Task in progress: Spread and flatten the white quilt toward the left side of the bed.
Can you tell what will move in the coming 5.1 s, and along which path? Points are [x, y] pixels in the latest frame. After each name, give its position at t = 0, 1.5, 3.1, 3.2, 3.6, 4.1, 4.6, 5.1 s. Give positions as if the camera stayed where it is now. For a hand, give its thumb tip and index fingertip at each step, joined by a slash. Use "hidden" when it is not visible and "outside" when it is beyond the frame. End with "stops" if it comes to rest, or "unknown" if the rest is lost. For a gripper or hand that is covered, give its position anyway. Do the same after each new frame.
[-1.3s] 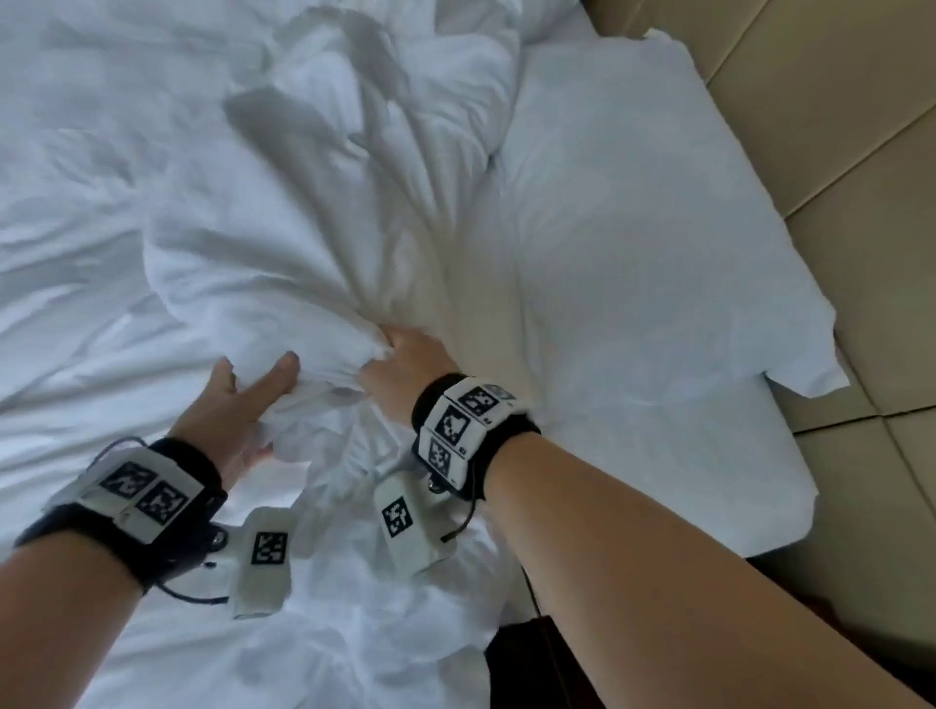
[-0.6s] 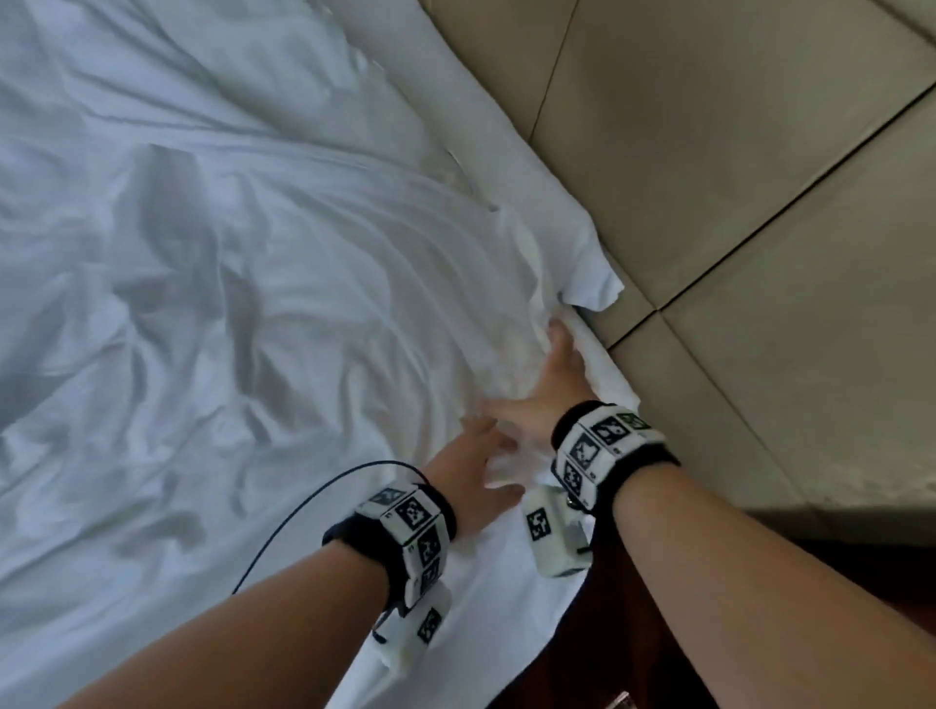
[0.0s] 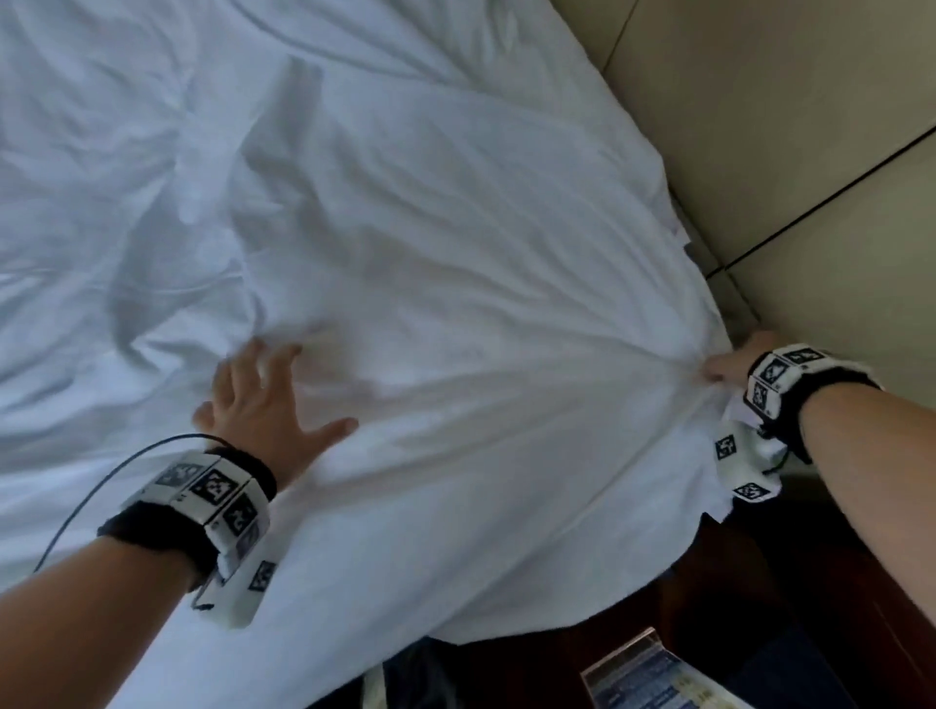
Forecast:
white quilt: [336, 307] [196, 360] outside [101, 165] [137, 62] [167, 28] [190, 53] [153, 38]
left hand: [354, 421]/[292, 347] [262, 502]/[260, 503] unknown
right hand: [704, 370]/[740, 347] [336, 482]/[325, 474] [7, 439]/[54, 442] [114, 247]/[140, 250] [357, 14]/outside outside outside outside

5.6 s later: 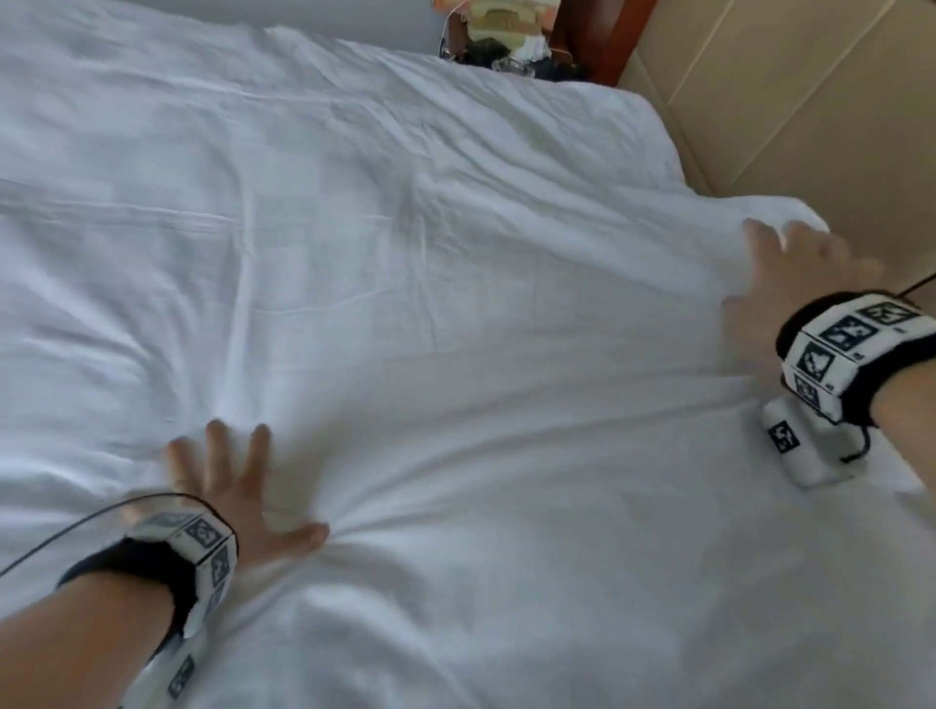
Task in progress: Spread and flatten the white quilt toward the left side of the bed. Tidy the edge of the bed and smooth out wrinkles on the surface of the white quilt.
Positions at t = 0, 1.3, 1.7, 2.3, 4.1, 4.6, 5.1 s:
white quilt: [409, 351] outside outside hidden hidden hidden hidden
left hand: [333, 520]/[257, 422] outside unknown
right hand: [729, 301]/[755, 234] outside outside unknown

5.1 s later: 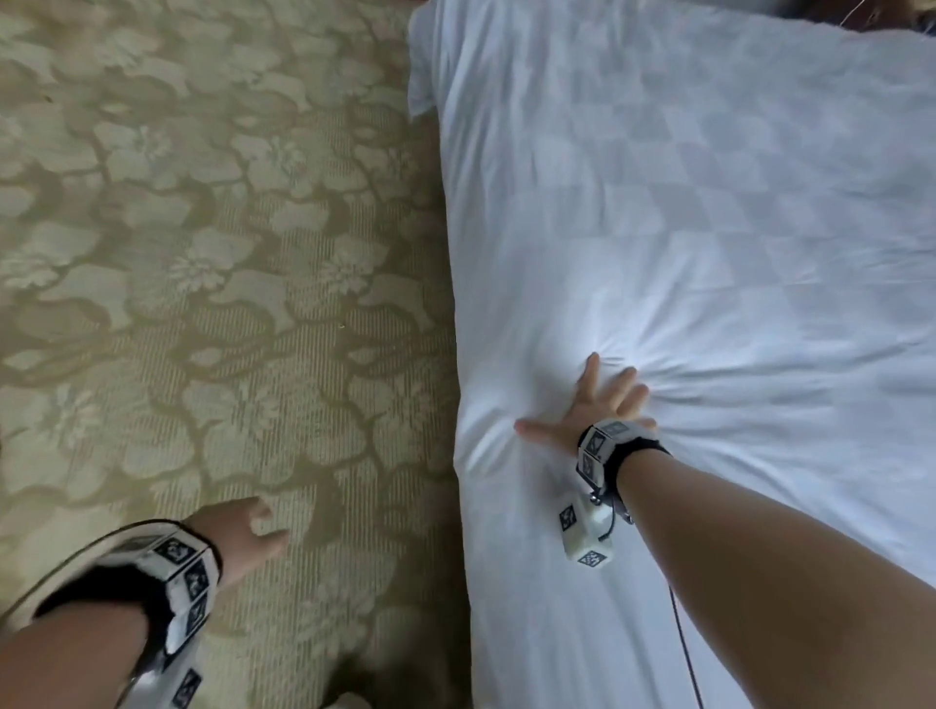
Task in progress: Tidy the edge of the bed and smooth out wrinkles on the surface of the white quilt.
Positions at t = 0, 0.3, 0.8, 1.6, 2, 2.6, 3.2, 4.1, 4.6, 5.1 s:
white quilt: [717, 292] [739, 284] [769, 237] [685, 66] [657, 42] [693, 39] outside [728, 50] [782, 40] [898, 21]
left hand: [295, 530]/[272, 512] [453, 391]/[433, 355] [652, 249]/[668, 207] [442, 97]/[431, 104] [478, 5]/[484, 4] [538, 14]/[551, 1] outside [653, 26]/[693, 42] [649, 20]/[685, 31] outside/[698, 26]
right hand: [514, 422]/[596, 353] [514, 419]/[599, 356] [586, 406]/[590, 389] [538, 104]/[578, 114] [450, 88]/[495, 69] [507, 43]/[513, 54] outside/[583, 3] [553, 23]/[568, 49] [673, 44]/[697, 66] [783, 18]/[796, 37]

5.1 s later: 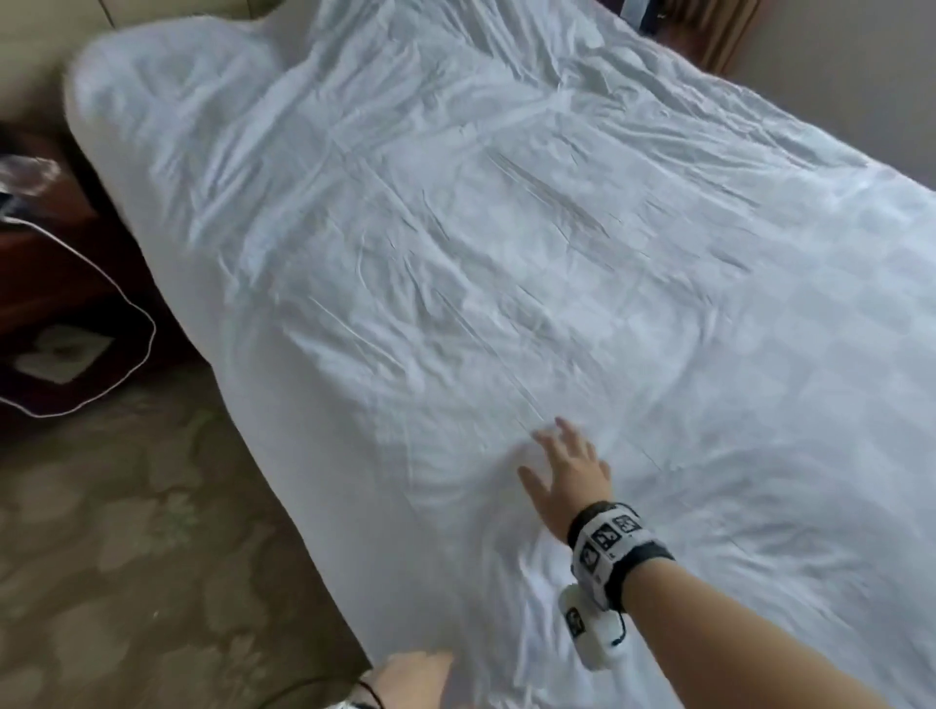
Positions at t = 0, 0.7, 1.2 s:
white quilt: [556, 307] [571, 218] [526, 206]
left hand: [451, 670]/[435, 633] [527, 268]/[529, 241] [380, 241]/[357, 210]
right hand: [519, 470]/[529, 435] [395, 400]/[394, 376] [529, 275]/[537, 275]

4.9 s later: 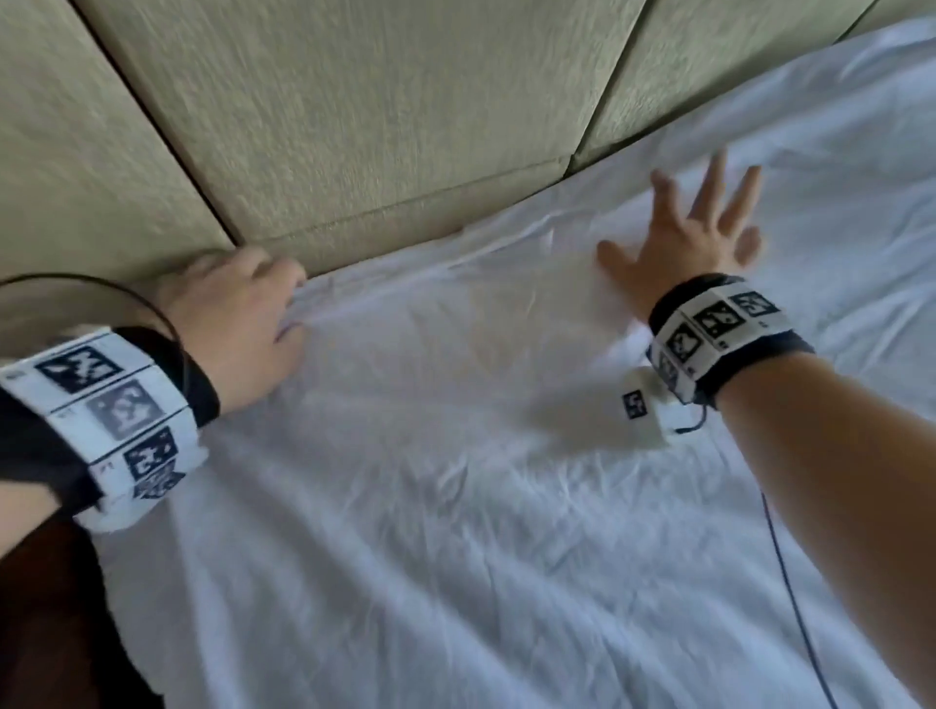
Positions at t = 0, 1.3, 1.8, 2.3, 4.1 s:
white quilt: [541, 482] [786, 390] [813, 462] outside outside
right hand: [604, 242]/[652, 177] [897, 109]/outside [885, 373]/outside outside outside

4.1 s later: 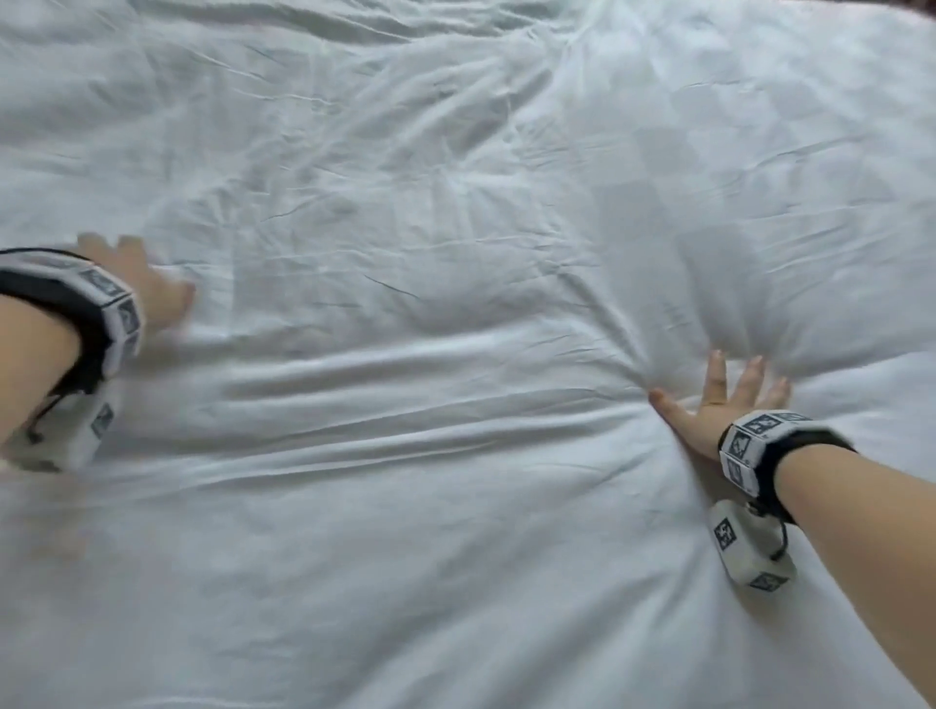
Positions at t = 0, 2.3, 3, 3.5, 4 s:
white quilt: [468, 336] [306, 176] [366, 202] [372, 339] [413, 443]
left hand: [238, 297]/[161, 285] [378, 317]/[339, 282] [260, 290]/[139, 247] [290, 460]/[184, 370] outside
right hand: [647, 396]/[715, 355] [469, 220]/[554, 171] [446, 246]/[524, 173] [502, 405]/[565, 303] outside

